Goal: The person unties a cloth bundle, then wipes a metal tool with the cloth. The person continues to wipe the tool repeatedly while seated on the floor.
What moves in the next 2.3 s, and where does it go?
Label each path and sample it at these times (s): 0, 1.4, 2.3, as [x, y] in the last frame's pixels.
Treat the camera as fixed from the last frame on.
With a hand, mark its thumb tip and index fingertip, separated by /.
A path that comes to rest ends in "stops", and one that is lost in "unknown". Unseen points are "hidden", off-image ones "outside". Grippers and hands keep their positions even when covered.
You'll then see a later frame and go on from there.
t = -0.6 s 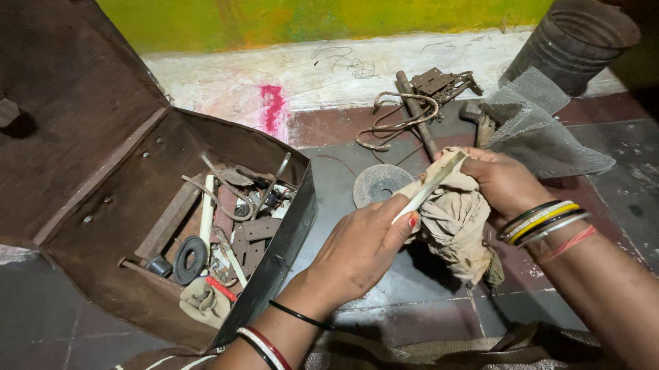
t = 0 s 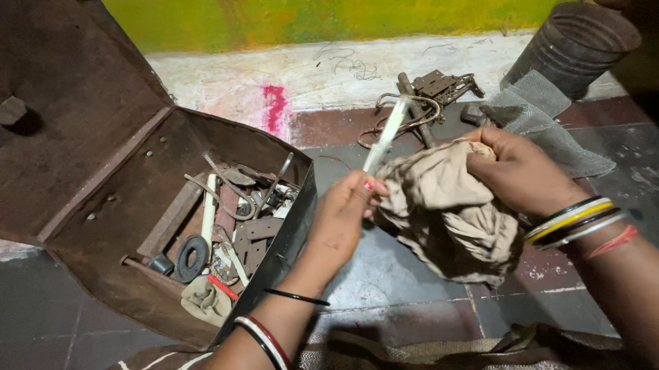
beige crumpled cloth: [453, 211] [442, 219] [475, 161]
long pale metal tool: [385, 139] hidden [408, 174]
left hand: [371, 182]/[386, 194] [399, 204]/[403, 215] [393, 190]/[400, 200]
right hand: [459, 158]/[445, 154] [434, 195]/[430, 168] [484, 122]/[511, 80]

